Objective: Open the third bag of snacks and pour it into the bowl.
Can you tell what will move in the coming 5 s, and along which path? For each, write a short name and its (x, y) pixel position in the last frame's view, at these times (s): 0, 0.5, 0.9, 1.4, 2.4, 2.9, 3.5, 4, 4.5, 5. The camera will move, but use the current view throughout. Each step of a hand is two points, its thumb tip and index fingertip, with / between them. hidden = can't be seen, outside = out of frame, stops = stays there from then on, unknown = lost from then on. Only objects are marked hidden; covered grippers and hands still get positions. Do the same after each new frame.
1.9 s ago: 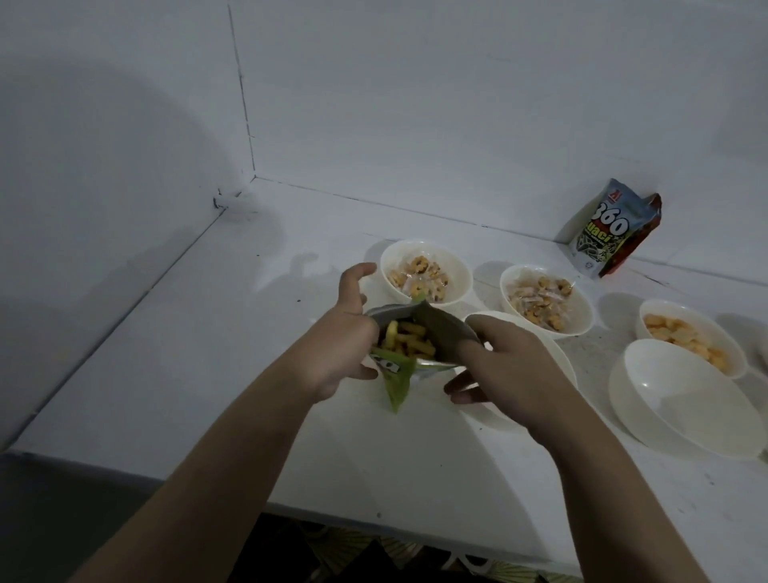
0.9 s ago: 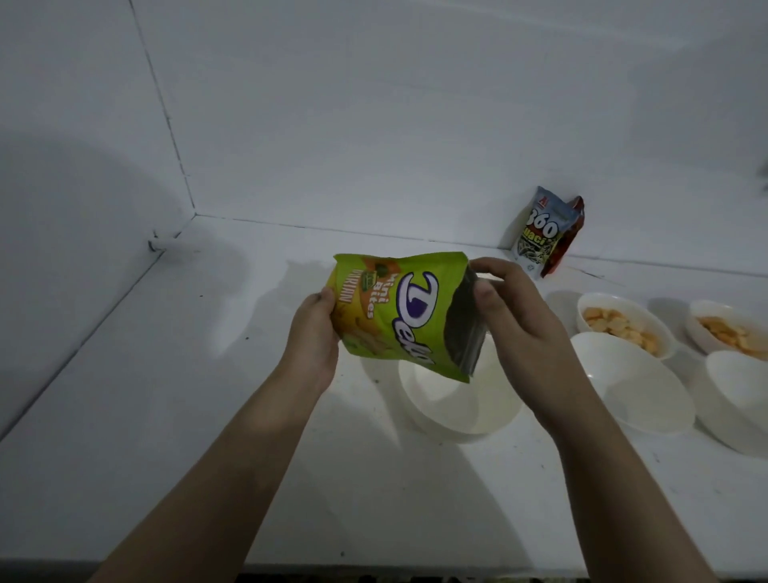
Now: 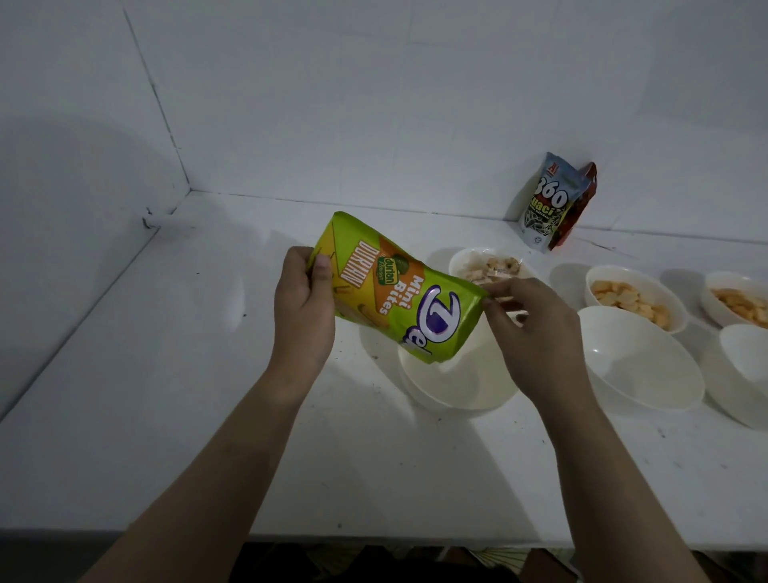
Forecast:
green Deka snack bag: (394, 288) (401, 287) (407, 289) (405, 286) (428, 299) (460, 293) (465, 302) (481, 318) (489, 296) (497, 305)
left hand: (319, 254)/(327, 265) (331, 249)/(338, 262) (339, 251)/(346, 270) (338, 247)/(344, 266) (401, 290)/(392, 268) (428, 280)/(429, 256) (433, 284)/(436, 259) (464, 271)/(457, 266) (450, 321)/(454, 295) (456, 267)/(461, 249)
right hand: (487, 301)/(480, 293) (499, 308)/(490, 299) (507, 310)/(496, 301) (507, 308)/(496, 298) (494, 311)/(476, 300) (554, 295)/(528, 262) (523, 276)/(546, 231) (511, 304)/(503, 286) (544, 276)/(535, 269) (545, 277)/(533, 269)

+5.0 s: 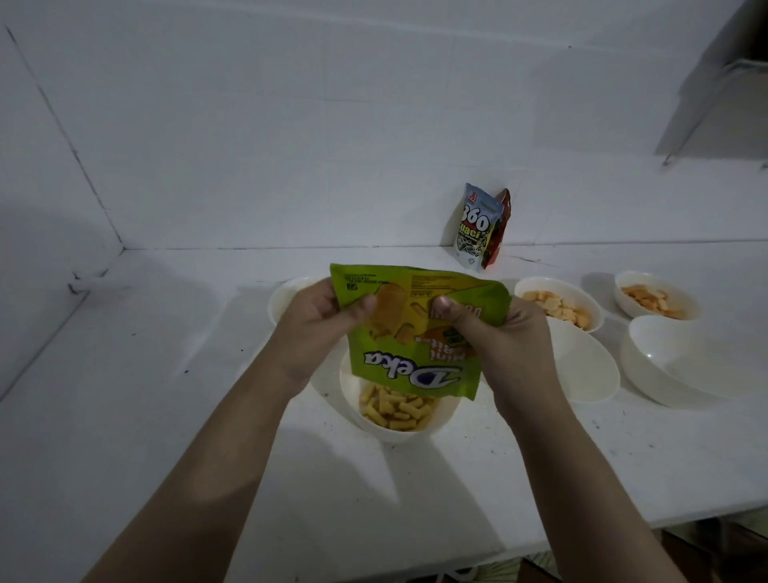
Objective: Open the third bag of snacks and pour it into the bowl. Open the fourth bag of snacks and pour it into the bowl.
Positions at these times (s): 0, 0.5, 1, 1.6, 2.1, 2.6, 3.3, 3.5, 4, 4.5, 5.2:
green Deka snack bag: (414, 331) (395, 323) (353, 285) (564, 252) outside outside outside outside outside hidden hidden
left hand: (374, 301)/(380, 283) (352, 285)/(360, 271) (292, 278)/(307, 258) (480, 287)/(492, 277) outside outside outside outside outside outside (757, 223)/outside
right hand: (446, 301)/(438, 295) (398, 358)/(400, 340) (415, 335)/(417, 341) (607, 325)/(609, 310) outside outside outside outside outside outside outside

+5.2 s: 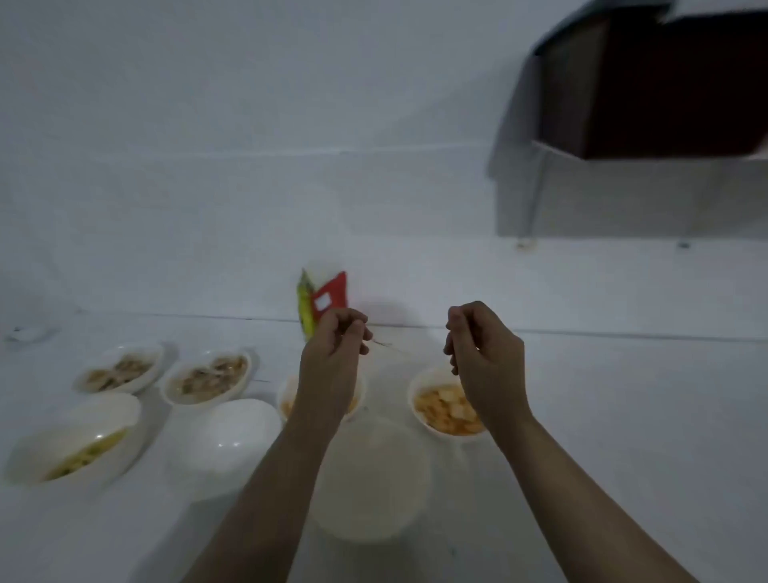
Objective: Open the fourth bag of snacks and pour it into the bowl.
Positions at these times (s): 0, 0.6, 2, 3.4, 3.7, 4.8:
blue 360 sunflower seed bag: (306, 303) (308, 316) (612, 555) outside stops
left hand: (355, 326)/(367, 324) (307, 280)/(294, 289) (624, 501)/(609, 539) (645, 511)/(651, 534) (639, 515)/(653, 533) (651, 504)/(638, 531)
right hand: (456, 314)/(452, 337) (339, 273)/(337, 287) (633, 498)/(628, 529) (646, 491)/(660, 535) (647, 497)/(659, 536) (662, 523)/(679, 551)

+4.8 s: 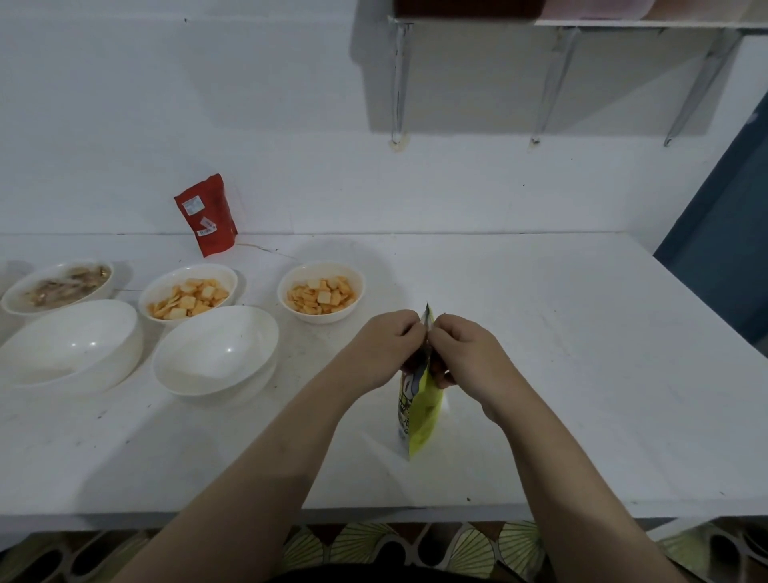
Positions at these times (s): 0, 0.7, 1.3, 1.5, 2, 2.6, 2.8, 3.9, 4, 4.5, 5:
blue 360 sunflower seed bag: (420, 391) (428, 360) (429, 363) (427, 362) (423, 368) (423, 370) (425, 368) (415, 351) (415, 347) (370, 319) (121, 250)
left hand: (423, 325)/(409, 344) (427, 323)/(417, 344) (426, 329)/(418, 350) (428, 317)/(419, 340) (426, 321)/(413, 340) (421, 319)/(409, 340) (422, 319)/(406, 338) (392, 325)/(395, 328) (394, 327)/(397, 328) (340, 261)/(358, 295) (129, 227)/(133, 256)
right hand: (433, 339)/(436, 354) (442, 315)/(454, 337) (439, 320)/(455, 341) (435, 320)/(448, 341) (430, 317)/(442, 346) (433, 322)/(449, 348) (439, 324)/(455, 346) (450, 319)/(455, 337) (435, 314)/(446, 335) (413, 296)/(412, 293) (120, 214)/(108, 208)

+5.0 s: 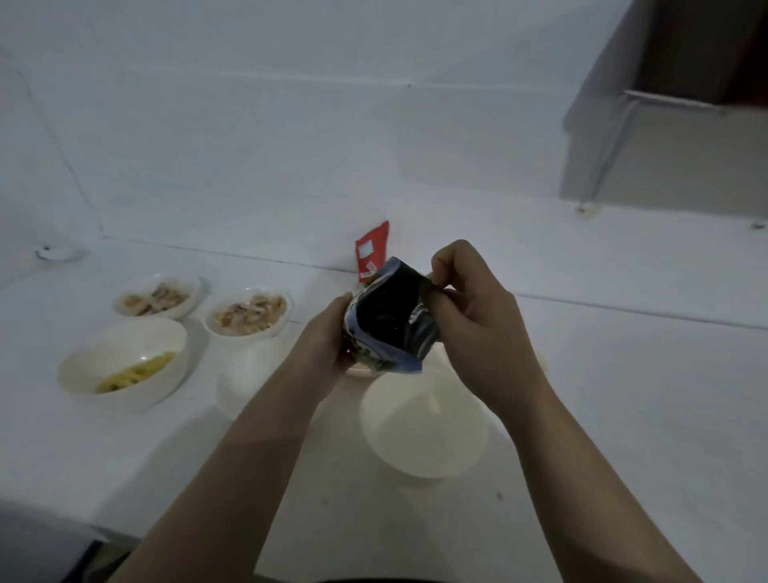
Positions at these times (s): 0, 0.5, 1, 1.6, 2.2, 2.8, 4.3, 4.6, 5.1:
blue 360 sunflower seed bag: (390, 317) (243, 302) (210, 317) (218, 313) (212, 310) (220, 316) (212, 318) stops
left hand: (374, 285)/(367, 313) (198, 275)/(215, 284) (158, 268)/(169, 283) (163, 265)/(170, 284) (156, 261)/(164, 281) (166, 267)/(173, 285) (160, 265)/(162, 285) (158, 268)/(161, 287) (152, 268)/(155, 288)
right hand: (433, 293)/(440, 291) (284, 284)/(267, 266) (258, 292)/(257, 304) (272, 304)/(268, 313) (271, 298)/(268, 306) (275, 306)/(271, 313) (274, 315)/(274, 319) (274, 317)/(274, 321) (269, 311)/(270, 316)

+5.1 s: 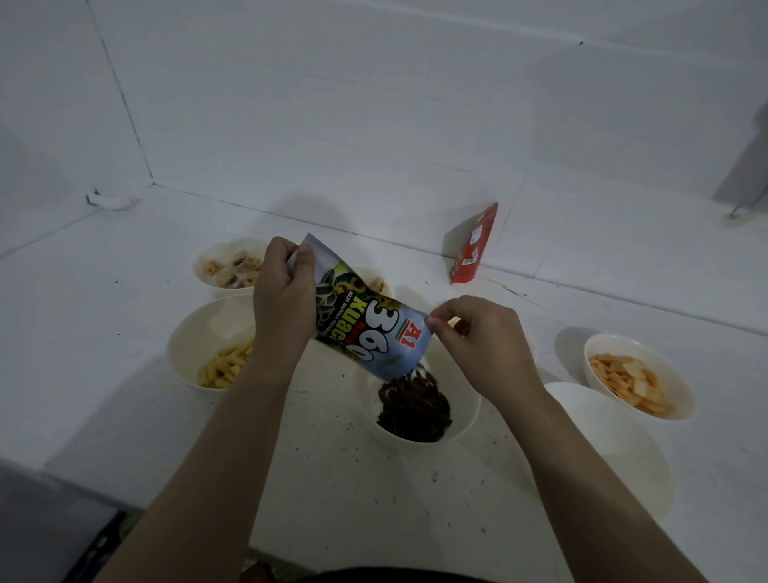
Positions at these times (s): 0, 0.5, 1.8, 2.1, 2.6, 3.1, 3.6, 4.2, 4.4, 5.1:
blue 360 sunflower seed bag: (362, 313) (362, 307) (369, 315) (383, 331) (412, 322) (440, 325) (431, 320) (451, 334) (450, 329) (435, 328)
left hand: (304, 247)/(302, 271) (305, 241)/(303, 266) (318, 243)/(313, 269) (358, 255)/(348, 276) (362, 268)/(379, 271) (413, 264)/(428, 270) (398, 250)/(414, 257) (433, 291)/(435, 281) (416, 326)/(423, 306) (408, 252)/(420, 267)
right hand: (435, 312)/(432, 316) (435, 308)/(432, 313) (423, 321)/(423, 311) (389, 290)/(383, 289) (460, 299)/(437, 320) (516, 286)/(492, 264) (505, 286)/(481, 264) (481, 291)/(467, 296) (486, 281)/(473, 285) (425, 327)/(434, 313)

